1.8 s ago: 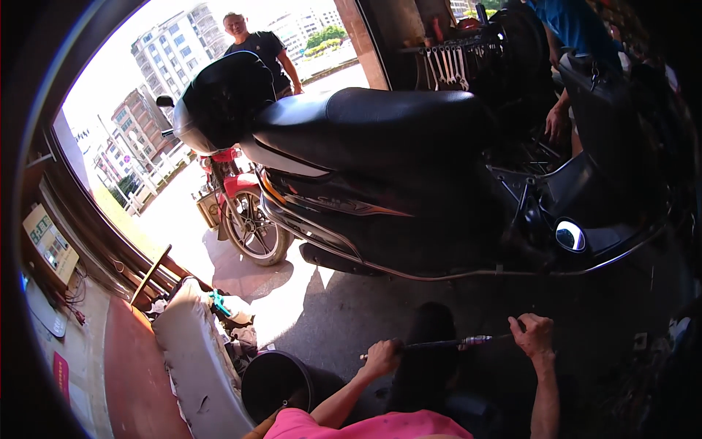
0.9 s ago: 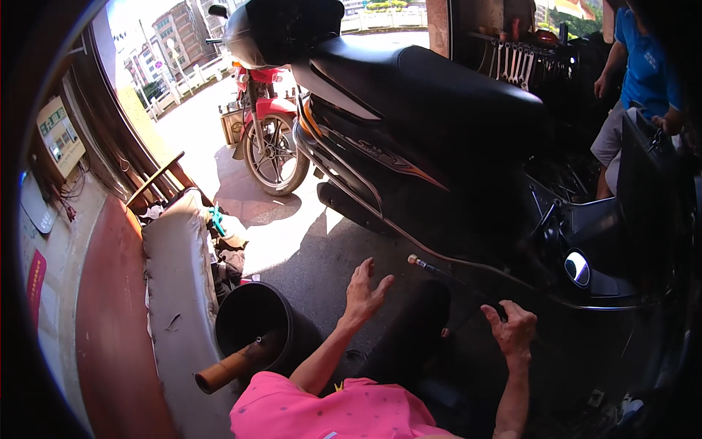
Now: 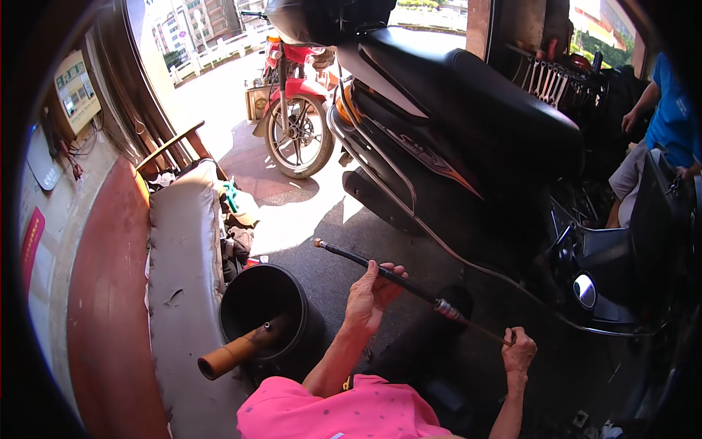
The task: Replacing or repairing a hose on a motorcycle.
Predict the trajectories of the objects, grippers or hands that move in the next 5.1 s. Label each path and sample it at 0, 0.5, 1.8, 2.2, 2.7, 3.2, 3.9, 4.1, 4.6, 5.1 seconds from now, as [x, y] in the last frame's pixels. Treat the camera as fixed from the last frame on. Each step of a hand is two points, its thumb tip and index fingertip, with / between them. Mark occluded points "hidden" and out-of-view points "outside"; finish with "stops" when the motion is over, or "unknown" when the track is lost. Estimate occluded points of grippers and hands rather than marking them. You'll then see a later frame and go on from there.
yellowish air hose with black inflator nozzle: [439, 305] [427, 317] [449, 341] [445, 354] [441, 365] [437, 367] [441, 360] stops
left hand: [371, 263]/[391, 266] [348, 266]/[365, 270] [411, 307]/[407, 301] [410, 314]/[410, 312] [413, 323]/[413, 320] [412, 323]/[412, 321] [418, 325]/[419, 322] [419, 328]/[420, 325] [418, 332]/[420, 330] [418, 334]/[420, 332]
right hand: [510, 330]/[513, 333] [557, 363]/[556, 367] [546, 389]/[538, 398] stops

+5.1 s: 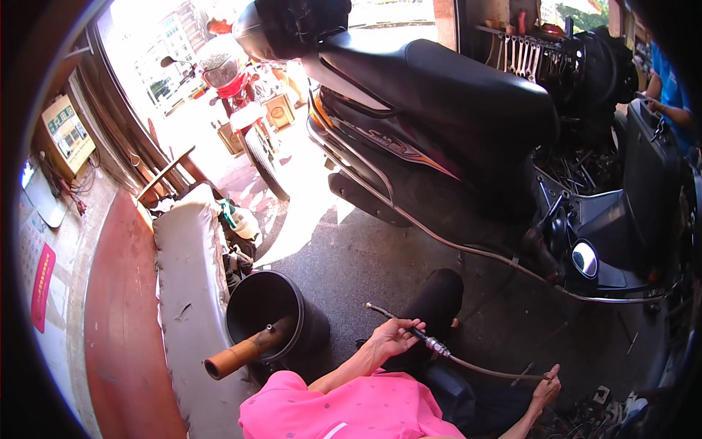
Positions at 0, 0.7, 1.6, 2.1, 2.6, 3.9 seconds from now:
yellowish air hose with black inflator nozzle: [441, 349] [440, 353] [437, 351] [435, 352] [436, 352] [452, 335]
left hand: [412, 322]/[414, 320] [413, 322]/[415, 320] [413, 315]/[409, 306] [410, 320]/[407, 314] [412, 321]/[410, 316] [369, 279]/[371, 284]
right hand: [558, 365]/[547, 375] [558, 366]/[547, 375] [558, 366]/[548, 375] [556, 365]/[547, 375] [556, 366]/[547, 374] [595, 309]/[596, 311]

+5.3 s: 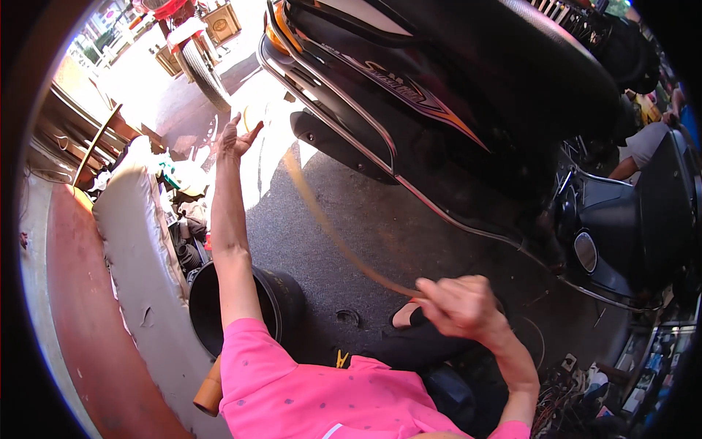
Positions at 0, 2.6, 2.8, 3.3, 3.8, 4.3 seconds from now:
yellowish air hose with black inflator nozzle: [346, 252] [469, 290] [399, 283] [404, 291] [461, 264] [455, 290]
left hand: [243, 117]/[251, 123] [359, 173]/[357, 174] [261, 150]/[259, 149] [234, 157]/[237, 148] [332, 209]/[327, 192] [444, 298]/[428, 294]
right hand: [430, 296]/[430, 281] [508, 353]/[510, 352] [523, 384]/[524, 388] [629, 363]/[632, 363] [500, 295]/[511, 306] [504, 295]/[507, 303]

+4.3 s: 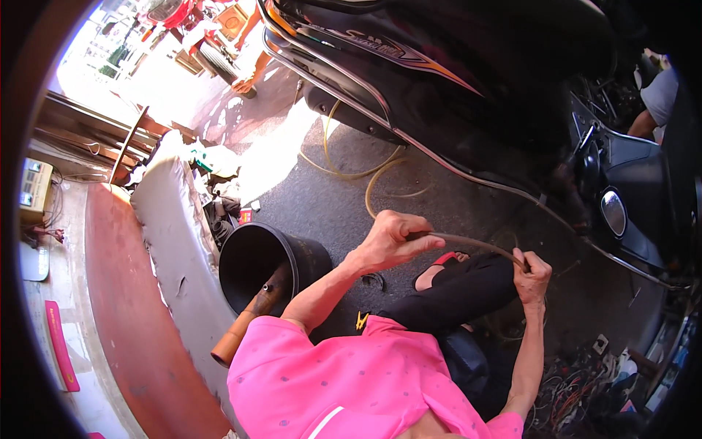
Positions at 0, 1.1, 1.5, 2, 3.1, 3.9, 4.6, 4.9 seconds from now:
yellowish air hose with black inflator nozzle: [461, 240] [429, 211] [409, 203] [439, 206] [409, 253] [400, 237] [413, 245] [402, 221]
left hand: [441, 243]/[425, 240] [337, 205]/[330, 206] [280, 206]/[273, 211] [339, 231]/[335, 235] [389, 265]/[373, 269] [379, 249]/[359, 257] [357, 184]/[346, 175] [358, 131]/[340, 135]
right hand: [519, 252]/[524, 262] [602, 279]/[600, 294] [565, 289]/[556, 305] [671, 337]/[667, 344] [564, 346]/[562, 351] [562, 344]/[561, 350] [567, 343]/[562, 353] [566, 350]/[561, 361]

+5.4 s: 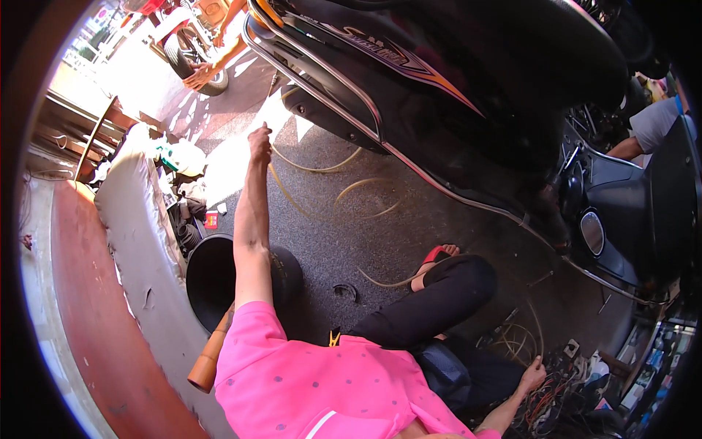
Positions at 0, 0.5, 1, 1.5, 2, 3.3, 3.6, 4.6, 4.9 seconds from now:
yellowish air hose with black inflator nozzle: [346, 192] [290, 170] [331, 211] [353, 192] [367, 201] stops
left hand: [266, 122]/[270, 133] [202, 210]/[202, 210] [273, 203]/[280, 203] [285, 201]/[294, 205] [362, 239]/[366, 243] [409, 274]/[394, 257] stops

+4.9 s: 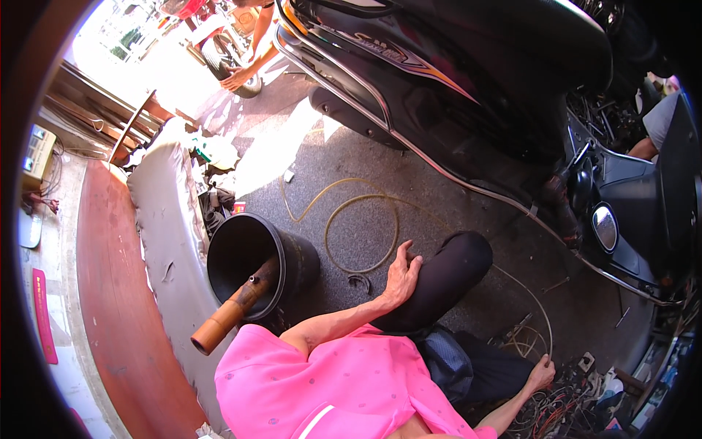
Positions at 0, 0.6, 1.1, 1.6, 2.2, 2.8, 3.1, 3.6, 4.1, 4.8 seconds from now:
yellowish air hose with black inflator nozzle: [384, 198] [385, 198] [385, 197] [387, 197] [399, 199] [403, 192] stops
right hand: [548, 354]/[547, 361] [548, 354]/[547, 360] [548, 355]/[548, 361] [548, 354]/[547, 361] [548, 353]/[547, 360] [548, 353]/[547, 360] [548, 353]/[547, 359] [548, 352]/[547, 358] [548, 351]/[548, 358] [574, 316]/[571, 324]

